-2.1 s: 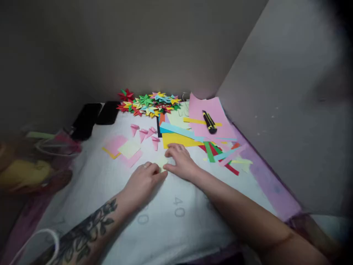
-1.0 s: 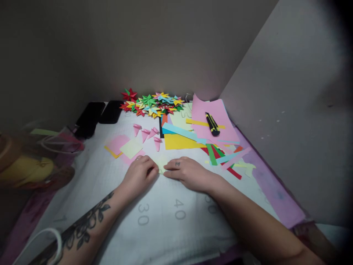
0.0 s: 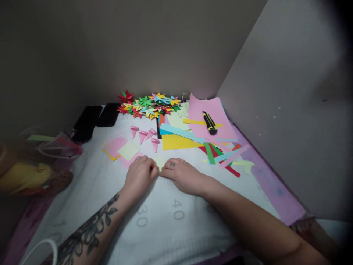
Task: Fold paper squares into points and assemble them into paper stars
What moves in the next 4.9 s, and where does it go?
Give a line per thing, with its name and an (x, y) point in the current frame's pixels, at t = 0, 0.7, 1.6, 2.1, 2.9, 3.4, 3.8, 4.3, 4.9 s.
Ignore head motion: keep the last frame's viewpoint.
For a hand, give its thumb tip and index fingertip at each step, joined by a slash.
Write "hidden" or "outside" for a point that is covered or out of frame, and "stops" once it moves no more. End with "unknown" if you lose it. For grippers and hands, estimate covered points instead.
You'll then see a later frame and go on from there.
pale yellow-green paper square: (160, 164) (158, 168) (168, 179) (160, 163) (161, 167) stops
left hand: (155, 167)/(153, 171) (150, 168)/(152, 167) (160, 174)/(158, 174) (159, 169)/(158, 164) (152, 184)/(164, 176) (152, 187)/(163, 180) (155, 186)/(165, 178) (158, 186)/(166, 178) (159, 186)/(167, 179)
right hand: (169, 176)/(160, 176) (172, 173)/(164, 177) (168, 170)/(164, 162) (163, 169)/(161, 168) (166, 169)/(166, 173) (164, 165)/(165, 168) stops

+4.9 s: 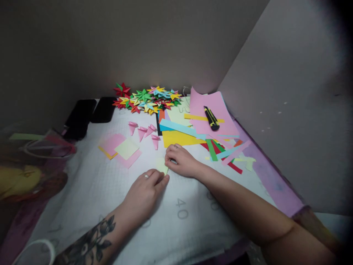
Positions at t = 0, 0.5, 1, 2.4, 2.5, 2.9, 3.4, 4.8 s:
left hand: (162, 185)/(169, 177) (162, 185)/(169, 178) (162, 184)/(168, 179) (159, 194)/(169, 186) (159, 195)/(170, 188) (150, 171)/(150, 160) (151, 171)/(146, 160) (154, 166)/(161, 163)
right hand: (166, 161)/(167, 164) (166, 161)/(167, 164) (166, 162)/(168, 162) (168, 163)/(172, 160) (167, 169)/(170, 164) (166, 167)/(169, 163) (165, 166)/(168, 163) (172, 167)/(161, 169)

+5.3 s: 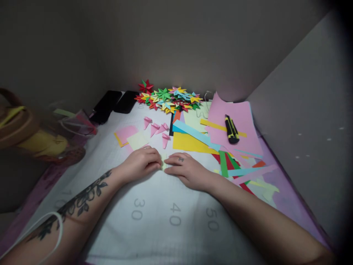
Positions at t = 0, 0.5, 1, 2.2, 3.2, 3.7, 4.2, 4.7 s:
pale yellow-green paper square: (164, 163) (165, 162) (165, 162) (164, 161) (164, 162) (164, 160) (163, 158) (158, 155)
left hand: (160, 164)/(161, 167) (162, 160)/(161, 163) (162, 160)/(161, 162) (161, 159)/(158, 158) (160, 157)/(161, 159) (161, 158)/(160, 160) (159, 158)/(160, 156) (150, 151)/(155, 150)
right hand: (175, 172)/(164, 174) (174, 171)/(166, 175) (174, 171)/(165, 174) (175, 173)/(165, 176) (173, 175)/(166, 177) (172, 173)/(163, 172) (168, 176)/(159, 167) (156, 175)/(154, 157)

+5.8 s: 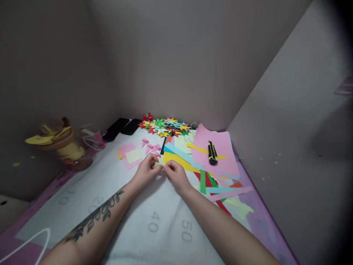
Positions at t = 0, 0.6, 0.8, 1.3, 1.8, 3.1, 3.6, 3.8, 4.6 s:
left hand: (161, 165)/(157, 161) (156, 162)/(151, 154) (154, 161)/(149, 153) (158, 167)/(157, 168) (153, 168)/(157, 170) (160, 169)/(156, 171) (161, 170)/(161, 171) (161, 171)/(161, 173) (158, 166)/(155, 172)

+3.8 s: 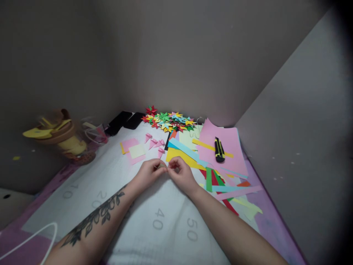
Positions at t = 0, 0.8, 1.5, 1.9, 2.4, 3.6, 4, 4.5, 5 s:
pale yellow-green paper square: (167, 166) (167, 167) (172, 161) (170, 167) (171, 164) (171, 164) (172, 163) (173, 164) (170, 166)
left hand: (165, 168)/(166, 170) (163, 164)/(159, 169) (160, 162)/(163, 155) (166, 170)/(166, 168) (164, 166)/(164, 165) (163, 167)/(167, 166) (164, 165)/(164, 166) (165, 169)/(165, 169) (164, 167)/(163, 165)
right hand: (169, 168)/(170, 166) (171, 164)/(173, 164) (170, 166)/(173, 162) (168, 168)/(171, 166) (170, 166)/(171, 167) (170, 166)/(172, 167) (169, 166)/(171, 167) (169, 166)/(169, 167) (175, 159)/(176, 162)

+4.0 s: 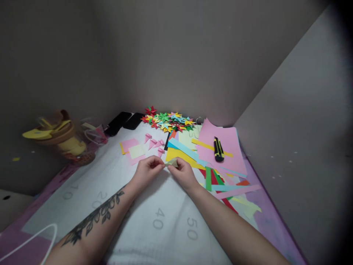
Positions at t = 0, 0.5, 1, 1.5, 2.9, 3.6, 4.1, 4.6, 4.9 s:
left hand: (164, 165)/(164, 166) (165, 169)/(165, 169) (164, 167)/(162, 165) (168, 165)/(164, 163) (161, 166)/(166, 163) (165, 167)/(168, 164) (165, 165)/(165, 164) (165, 164)/(161, 157) (165, 167)/(163, 158)
right hand: (169, 166)/(171, 167) (168, 166)/(169, 167) (175, 159)/(176, 162) (168, 162)/(170, 162) (172, 166)/(168, 164) (171, 165)/(171, 165) (171, 164)/(171, 164) (172, 162)/(177, 161) (169, 165)/(173, 164)

